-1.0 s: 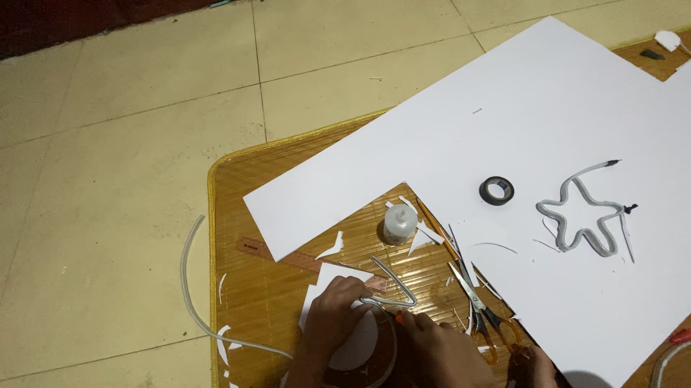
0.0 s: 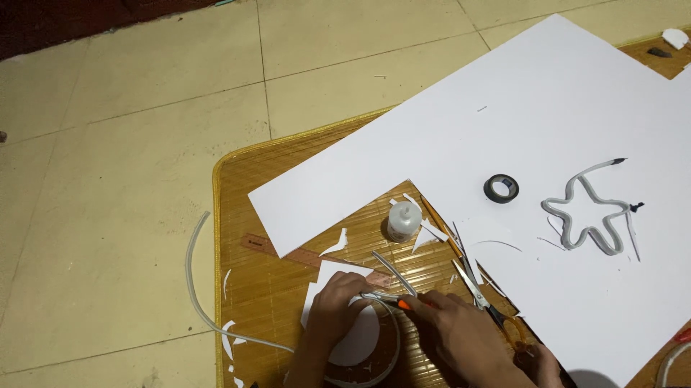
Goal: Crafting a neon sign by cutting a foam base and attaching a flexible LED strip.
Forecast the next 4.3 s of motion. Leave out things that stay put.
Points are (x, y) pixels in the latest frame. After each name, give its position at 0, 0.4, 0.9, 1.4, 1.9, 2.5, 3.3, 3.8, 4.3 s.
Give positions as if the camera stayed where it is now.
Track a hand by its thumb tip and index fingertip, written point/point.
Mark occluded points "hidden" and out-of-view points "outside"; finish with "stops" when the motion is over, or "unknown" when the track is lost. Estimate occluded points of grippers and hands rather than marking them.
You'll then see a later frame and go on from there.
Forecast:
right hand: (429, 335)/(405, 300) (434, 330)/(405, 299) (434, 328)/(406, 300) (427, 320)/(409, 297) (442, 325)/(415, 298) (417, 329)/(403, 305) stops

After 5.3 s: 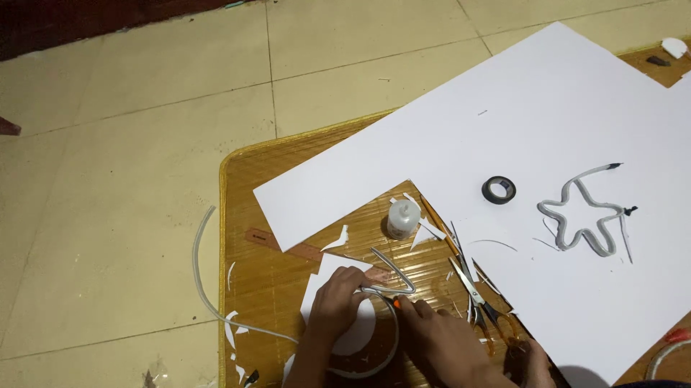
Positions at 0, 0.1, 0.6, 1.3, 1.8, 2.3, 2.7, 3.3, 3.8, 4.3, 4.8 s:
flexible white LED strip: (382, 297) (383, 298) (379, 287) (398, 282) (399, 282) (399, 276) (400, 275) (383, 308) (379, 337) (379, 337) (357, 286)
orange and black utility knife: (401, 305) (401, 306) (428, 302) hidden hidden hidden hidden (450, 333) stops
left hand: (371, 293)/(366, 290) (366, 296)/(365, 290) (360, 288)/(365, 281) (385, 285)/(386, 282) (383, 284)/(390, 285) (393, 282)/(393, 280) (386, 279)/(390, 282) (363, 304)/(361, 293) (354, 340)/(351, 327) (300, 336)/(303, 372) (246, 320)/(237, 319)
right hand: (411, 344)/(400, 297) (406, 339)/(400, 299) (428, 312)/(422, 295) (410, 288)/(404, 291) (413, 293)/(406, 292) (414, 285)/(402, 292) (419, 283)/(401, 297) (503, 318)/(494, 315) unknown

